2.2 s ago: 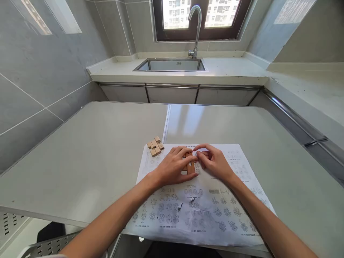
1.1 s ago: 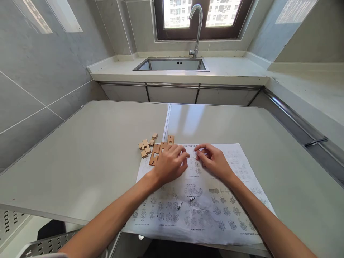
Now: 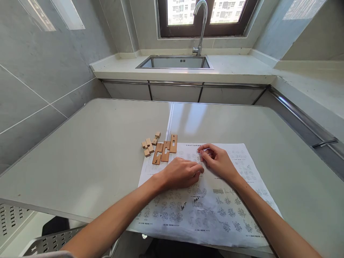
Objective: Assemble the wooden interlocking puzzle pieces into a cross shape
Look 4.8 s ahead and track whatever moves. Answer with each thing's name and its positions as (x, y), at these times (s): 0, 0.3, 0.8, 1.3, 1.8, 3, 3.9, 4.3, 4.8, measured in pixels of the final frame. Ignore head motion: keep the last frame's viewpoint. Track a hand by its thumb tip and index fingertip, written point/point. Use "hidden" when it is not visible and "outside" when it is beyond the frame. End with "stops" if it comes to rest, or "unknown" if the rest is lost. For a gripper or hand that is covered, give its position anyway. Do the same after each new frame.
notched wooden puzzle block: (146, 148) (146, 148) (146, 148) (146, 148) (146, 148) (146, 148) hidden hidden (136, 141)
left hand: (196, 172)/(199, 173) (196, 172)/(199, 173) (196, 172)/(199, 173) (196, 172)/(200, 173) (196, 172)/(200, 173) (180, 153)/(183, 151) (163, 141)/(160, 128) (157, 140)/(154, 133) (150, 143)/(146, 136)

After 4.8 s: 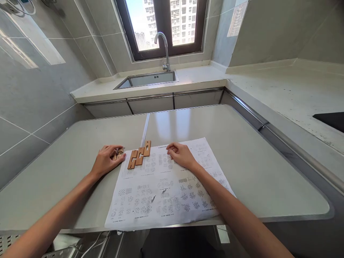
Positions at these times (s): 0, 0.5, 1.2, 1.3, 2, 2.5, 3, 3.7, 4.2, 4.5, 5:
notched wooden puzzle block: (114, 156) (114, 155) (159, 169) (158, 169) (148, 163) (152, 167) (151, 166) (151, 166) (152, 167) (154, 168) (155, 168)
notched wooden puzzle block: hidden hidden (166, 162) (165, 162) (164, 164) (163, 158) (168, 157) (163, 155) (153, 167) (154, 167) (156, 164)
notched wooden puzzle block: hidden hidden (162, 167) (161, 167) (156, 168) (156, 168) (155, 166) (154, 166) hidden hidden hidden
left hand: (126, 155)/(123, 149) (125, 154)/(122, 150) (171, 172)/(171, 158) (170, 174)/(169, 157) (153, 176)/(151, 155) (159, 178)/(154, 159) (160, 178)/(154, 158) (160, 179)/(155, 159) (161, 180)/(156, 160) stops
right hand: (171, 152)/(167, 151) (171, 152)/(167, 152) (170, 151)/(167, 151) (169, 152)/(167, 152) (161, 175)/(162, 159) (158, 164)/(161, 152) (158, 161)/(164, 159) (163, 150)/(162, 153) (153, 168)/(160, 167) (152, 168)/(161, 169) (154, 164)/(164, 167)

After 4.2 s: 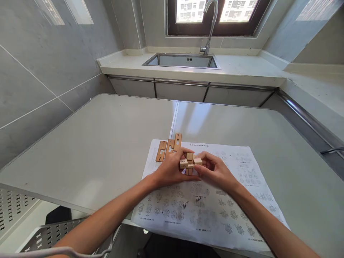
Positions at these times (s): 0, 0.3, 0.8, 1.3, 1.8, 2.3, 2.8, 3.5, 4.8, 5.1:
notched wooden puzzle block: (189, 163) (190, 164) (192, 165) (195, 165) (190, 156) (191, 158) stops
notched wooden puzzle block: (191, 163) (191, 164) (193, 161) (193, 163) (188, 155) (191, 157) stops
left hand: (201, 182)/(193, 155) (201, 181)/(193, 156) (201, 180)/(195, 156) (197, 176)/(197, 157) (200, 170)/(189, 148) (200, 173)/(191, 149) stops
right hand: (196, 166)/(199, 166) (194, 166)/(200, 168) (196, 161)/(203, 167) (201, 157)/(203, 167) (194, 162)/(194, 162) (194, 170)/(189, 159) (195, 169)/(194, 154) (195, 163)/(197, 151) stops

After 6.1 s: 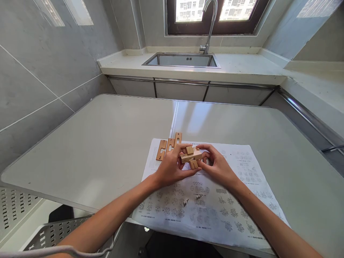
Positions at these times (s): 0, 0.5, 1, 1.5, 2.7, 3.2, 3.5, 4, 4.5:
notched wooden puzzle block: (203, 154) (202, 153) (203, 154) (203, 156) (203, 157) (216, 159) (217, 161) (216, 162) (211, 151)
right hand: (196, 161)/(197, 149) (195, 160)/(197, 149) (195, 161)/(197, 150) (198, 164)/(195, 151) (204, 155)/(195, 151) (202, 157)/(204, 163) (197, 158)/(196, 156) (196, 158)/(196, 154) (218, 141)/(206, 151)

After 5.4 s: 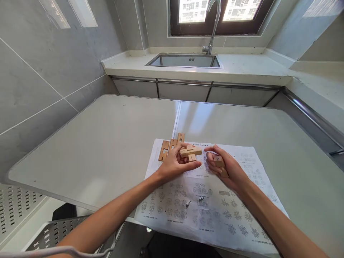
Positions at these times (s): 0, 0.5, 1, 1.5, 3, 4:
notched wooden puzzle block: (191, 153) (192, 154) (192, 155) (193, 157) (197, 161) (236, 140)
notched wooden puzzle block: (191, 152) (192, 153) (191, 153) (191, 152) (190, 159) (237, 143)
notched wooden puzzle block: (220, 165) (221, 160) (215, 152) (203, 155) (200, 159) (242, 143)
left hand: (202, 165)/(194, 150) (203, 166)/(195, 151) (204, 167)/(194, 150) (203, 170)/(195, 147) (206, 176)/(201, 149) (203, 166)/(199, 156)
right hand: (213, 145)/(205, 151) (220, 148)/(215, 157) (213, 153)/(208, 153) (202, 159)/(205, 155) (204, 157)/(199, 161) (235, 143)/(236, 143)

